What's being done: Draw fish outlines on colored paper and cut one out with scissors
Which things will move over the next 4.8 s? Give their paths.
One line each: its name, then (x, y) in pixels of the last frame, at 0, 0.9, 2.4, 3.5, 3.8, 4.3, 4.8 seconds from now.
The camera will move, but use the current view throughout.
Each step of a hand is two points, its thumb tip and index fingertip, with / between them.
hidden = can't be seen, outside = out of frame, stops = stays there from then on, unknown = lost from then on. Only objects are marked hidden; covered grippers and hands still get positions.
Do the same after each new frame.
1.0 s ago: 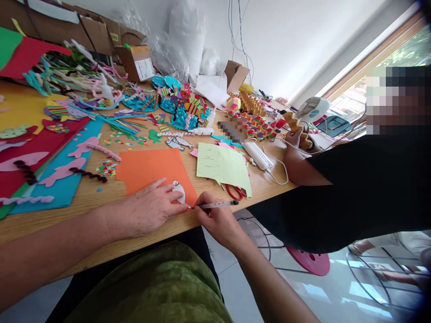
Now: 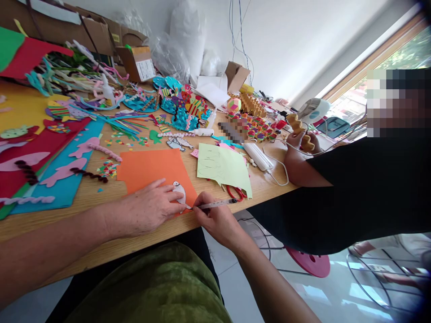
clear pen with black ends: (213, 205) (208, 203) (208, 207) (206, 206) (205, 204) (205, 200) (207, 196)
left hand: (175, 211)/(185, 210) (174, 211)/(182, 211) (171, 210)/(182, 210) (170, 206)/(183, 212) (169, 205)/(184, 211) (167, 199)/(185, 203) (168, 199)/(185, 203)
right hand: (197, 209)/(196, 211) (192, 207)/(189, 211) (191, 213)/(187, 214) (187, 212)/(185, 214) (188, 210)/(185, 212) (187, 207)/(185, 209) (187, 202)/(186, 205)

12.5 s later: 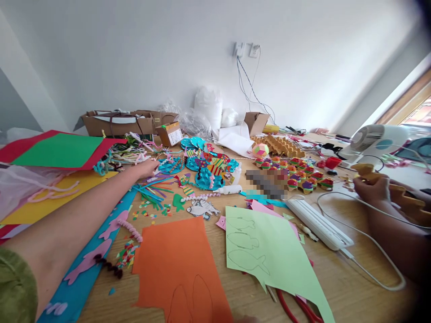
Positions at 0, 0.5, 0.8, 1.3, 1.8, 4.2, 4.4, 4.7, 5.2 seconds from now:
wide white fish template: hidden hidden (150, 167) (199, 230) (221, 302) hidden hidden hidden hidden
left hand: (158, 174)/(158, 170) (156, 174)/(156, 170) (154, 165)/(154, 161) (195, 218)/(194, 221) (219, 289)/(221, 278) (165, 178)/(170, 178) unknown

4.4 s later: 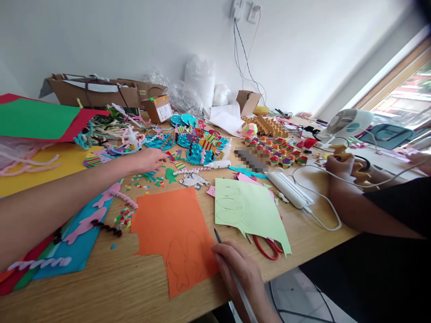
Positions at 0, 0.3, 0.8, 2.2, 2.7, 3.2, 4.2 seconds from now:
clear pen with black ends: (236, 278) (238, 291) (231, 290) (270, 250) (227, 215) (249, 236) (232, 260)
orange paper sheet: (175, 233) (175, 233) (176, 232) (177, 217) (156, 266) (156, 269) (156, 273)
right hand: (219, 253)/(210, 252) (222, 270)/(217, 256) (220, 272)/(215, 256) (243, 234)/(246, 220) (219, 212)/(211, 201) (219, 216)/(213, 215) (212, 248)/(209, 250)

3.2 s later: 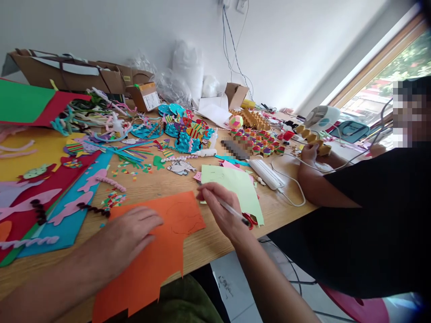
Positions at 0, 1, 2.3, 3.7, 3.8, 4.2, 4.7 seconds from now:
clear pen with black ends: (227, 206) (213, 229) (212, 229) (213, 228) (213, 228) (219, 225) (215, 238)
right hand: (202, 191)/(197, 192) (196, 222)/(194, 223) (196, 222)/(193, 223) (199, 219)/(197, 220) (199, 218)/(197, 219) (201, 217)/(199, 219) (197, 228)/(194, 229)

